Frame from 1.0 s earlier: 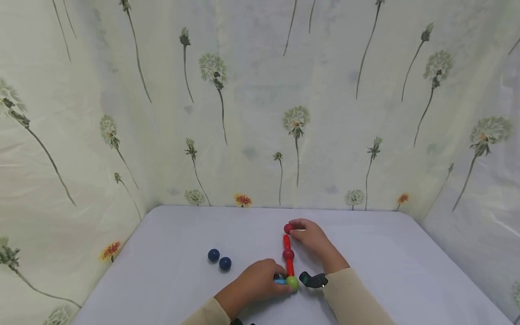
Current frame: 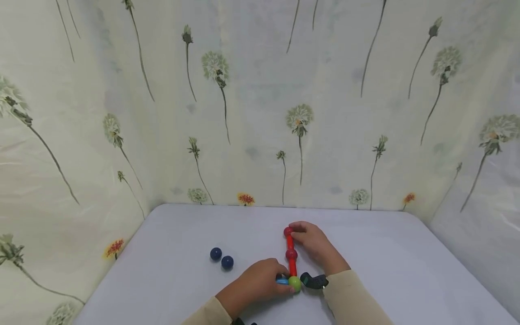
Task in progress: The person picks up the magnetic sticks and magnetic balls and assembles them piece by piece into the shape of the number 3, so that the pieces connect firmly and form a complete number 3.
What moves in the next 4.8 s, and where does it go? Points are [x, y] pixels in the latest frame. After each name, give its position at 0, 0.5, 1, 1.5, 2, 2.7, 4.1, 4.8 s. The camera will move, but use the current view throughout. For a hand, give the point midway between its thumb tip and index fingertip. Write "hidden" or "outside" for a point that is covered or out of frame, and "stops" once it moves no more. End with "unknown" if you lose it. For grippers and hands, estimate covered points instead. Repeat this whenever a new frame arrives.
peach magnetic stick: hidden hidden hidden [226, 299] [226, 299] [226, 302] [234, 275] [253, 252]
left hand: [301, 280] [289, 268] [265, 280] [240, 282] [235, 287] [236, 293] [245, 272] [263, 248]

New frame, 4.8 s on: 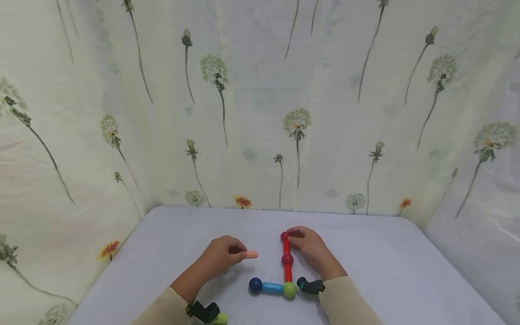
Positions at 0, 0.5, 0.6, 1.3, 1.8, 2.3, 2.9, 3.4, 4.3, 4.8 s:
peach magnetic stick: [249, 255] [259, 240] [260, 237] [267, 234] [272, 236] stops
left hand: [259, 251] [268, 238] [269, 236] [277, 231] [279, 234] [277, 233] [275, 233] [257, 231] [233, 249] [228, 255]

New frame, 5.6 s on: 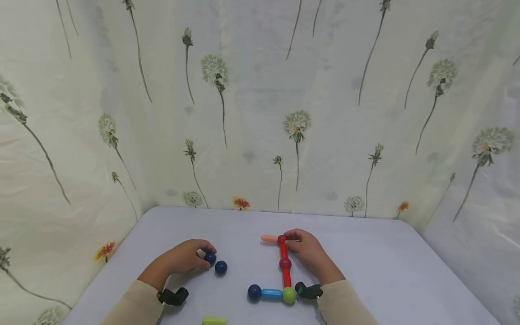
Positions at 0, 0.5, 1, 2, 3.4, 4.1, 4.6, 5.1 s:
dark blue magnetic ball: [210, 258] [216, 248] [230, 238] [256, 237] [254, 241] stops
left hand: [225, 257] [230, 247] [245, 237] [268, 236] [266, 239] [266, 238] [263, 234] [246, 245]
right hand: [293, 237] [293, 237] [293, 237] [293, 237] [295, 253] [294, 261] stops

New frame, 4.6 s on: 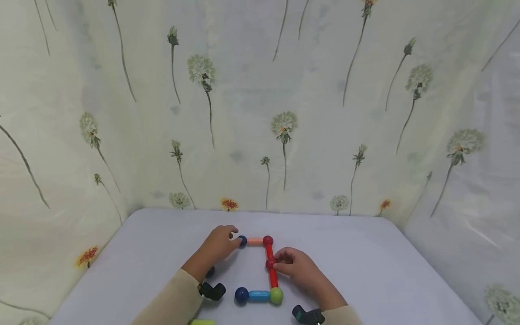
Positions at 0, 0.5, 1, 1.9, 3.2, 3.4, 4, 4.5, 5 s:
lime green magnetic stick: [203, 322] [203, 322] [203, 322] [203, 322] [203, 322] [204, 320] [211, 309] [224, 289] [238, 273]
left hand: [251, 234] [234, 245] [221, 296] [216, 318] [216, 319] [216, 318] [225, 305] [238, 287] [249, 272]

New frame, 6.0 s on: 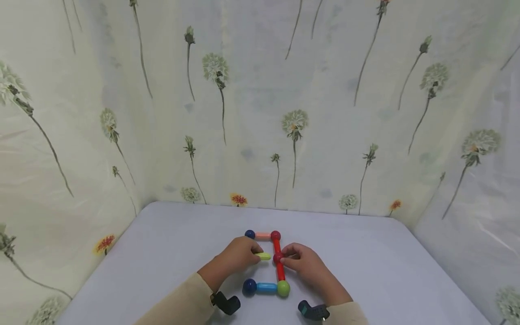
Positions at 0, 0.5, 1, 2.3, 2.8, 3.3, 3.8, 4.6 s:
dark blue magnetic ball: [218, 261] [218, 261] [218, 261] [218, 261] [218, 261] [219, 262] [220, 263] [238, 260]
left hand: [272, 255] [273, 255] [272, 253] [235, 249] [235, 256] [235, 258] [237, 260] [254, 258]

